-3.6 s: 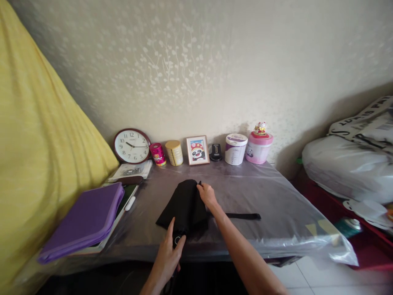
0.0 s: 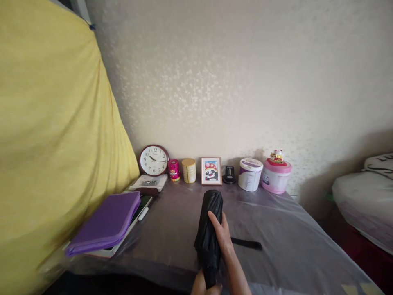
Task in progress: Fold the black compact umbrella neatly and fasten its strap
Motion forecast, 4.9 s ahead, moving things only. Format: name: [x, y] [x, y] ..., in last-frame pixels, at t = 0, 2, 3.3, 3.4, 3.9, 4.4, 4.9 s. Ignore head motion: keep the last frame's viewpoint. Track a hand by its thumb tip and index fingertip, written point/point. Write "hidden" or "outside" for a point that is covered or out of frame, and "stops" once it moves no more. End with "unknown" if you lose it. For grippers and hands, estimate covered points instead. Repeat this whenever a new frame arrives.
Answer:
black compact umbrella: [209, 230] [217, 205] [215, 211] [216, 211] [225, 212] [228, 214] [235, 217]
right hand: [211, 212]/[213, 210] [219, 191]/[218, 192] [218, 198]/[214, 198] [219, 198]/[217, 198] [229, 198]/[223, 199] [232, 198]/[223, 198] [238, 201]/[233, 203]

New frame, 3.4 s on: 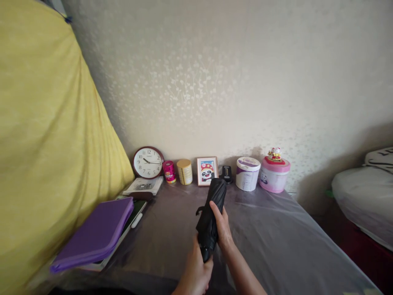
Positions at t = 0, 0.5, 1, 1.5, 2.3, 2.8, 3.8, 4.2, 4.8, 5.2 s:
black compact umbrella: [211, 217] [220, 218] [222, 222] [230, 223] [223, 221] [213, 227] stops
left hand: [213, 254]/[203, 234] [228, 257]/[225, 253] [233, 261]/[230, 252] [236, 259]/[223, 235] [222, 246]/[209, 223] [210, 250]/[203, 227] [206, 253]/[202, 228] [206, 253]/[202, 228] [200, 259]/[199, 229] [194, 257]/[203, 231]
right hand: [213, 203]/[211, 202] [224, 203]/[218, 203] [227, 203]/[218, 203] [234, 206]/[228, 208] [223, 210]/[234, 202] [217, 220]/[213, 219] [216, 223]/[215, 225] [216, 222]/[215, 225] [223, 218]/[219, 216] [216, 225]/[210, 214]

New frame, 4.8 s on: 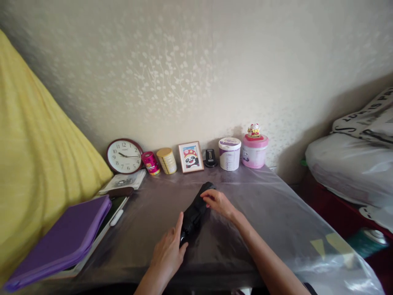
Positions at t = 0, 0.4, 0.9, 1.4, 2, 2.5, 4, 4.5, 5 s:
black compact umbrella: [196, 211] [195, 209] [195, 210] [195, 209] [193, 207] [190, 205] [204, 201] [219, 208] [198, 199]
left hand: [183, 241]/[181, 213] [178, 240]/[186, 214] [178, 241]/[188, 216] [179, 240]/[186, 216] [182, 228]/[179, 210] [172, 234]/[179, 211] [179, 240]/[170, 252] [196, 236]/[197, 236] [190, 227]/[188, 225]
right hand: [205, 198]/[201, 197] [199, 207]/[192, 197] [197, 206]/[193, 198] [212, 209]/[208, 208] [219, 202]/[216, 206] [220, 203]/[216, 206] unknown

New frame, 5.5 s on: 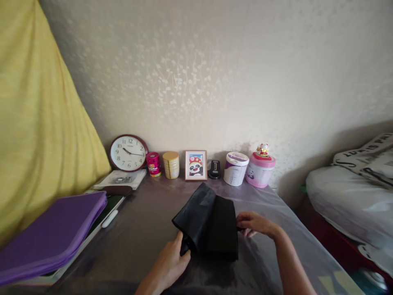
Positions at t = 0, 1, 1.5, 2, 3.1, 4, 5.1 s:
black compact umbrella: [204, 222] [210, 233] [213, 238] [213, 238] [214, 236] [212, 236] [210, 238]
left hand: [190, 248]/[188, 233] [189, 258]/[189, 232] [191, 264]/[195, 236] [192, 267]/[200, 236] [191, 268]/[194, 234] [191, 261]/[189, 235] [191, 262]/[189, 235]
right hand: [240, 224]/[237, 224] [209, 211]/[203, 209] [204, 208]/[200, 209] [203, 210]/[200, 211] [217, 199]/[214, 199] [256, 240]/[248, 232] [220, 209]/[214, 207]

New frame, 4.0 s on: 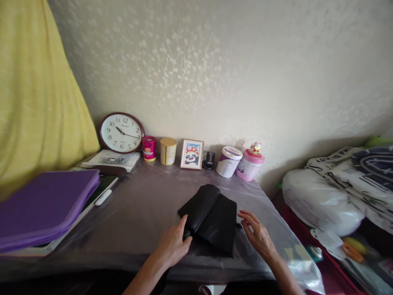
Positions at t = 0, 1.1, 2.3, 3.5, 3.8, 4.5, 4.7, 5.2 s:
left hand: [188, 236]/[186, 215] [188, 237]/[186, 215] [189, 239]/[196, 214] [189, 239]/[188, 217] [190, 238]/[188, 216] stops
right hand: [243, 221]/[237, 215] [218, 194]/[212, 192] [196, 193]/[194, 194] [201, 197]/[197, 194] [207, 192]/[203, 190] [236, 210]/[228, 205] [234, 214]/[226, 205] [233, 214]/[225, 208]

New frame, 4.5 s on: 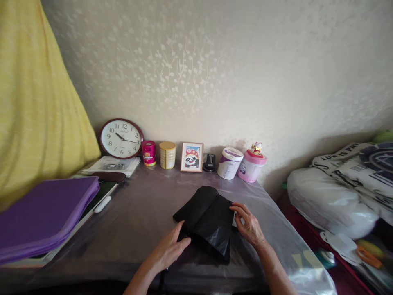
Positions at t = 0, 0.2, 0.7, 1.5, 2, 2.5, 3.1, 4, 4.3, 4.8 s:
left hand: [188, 236]/[184, 221] [187, 236]/[184, 221] [188, 236]/[185, 220] [190, 239]/[185, 221] [189, 241]/[183, 220] [189, 244]/[193, 218] [189, 244]/[190, 219] [187, 236]/[184, 218] [188, 233]/[183, 218] [187, 233]/[183, 217]
right hand: [238, 214]/[230, 208] [236, 218]/[227, 209] [234, 218]/[226, 212] [209, 191]/[203, 189] [198, 194]/[194, 194] [195, 195]/[193, 194] [201, 202]/[196, 199] [231, 202]/[225, 198] [238, 220]/[229, 212] [232, 221]/[224, 217]

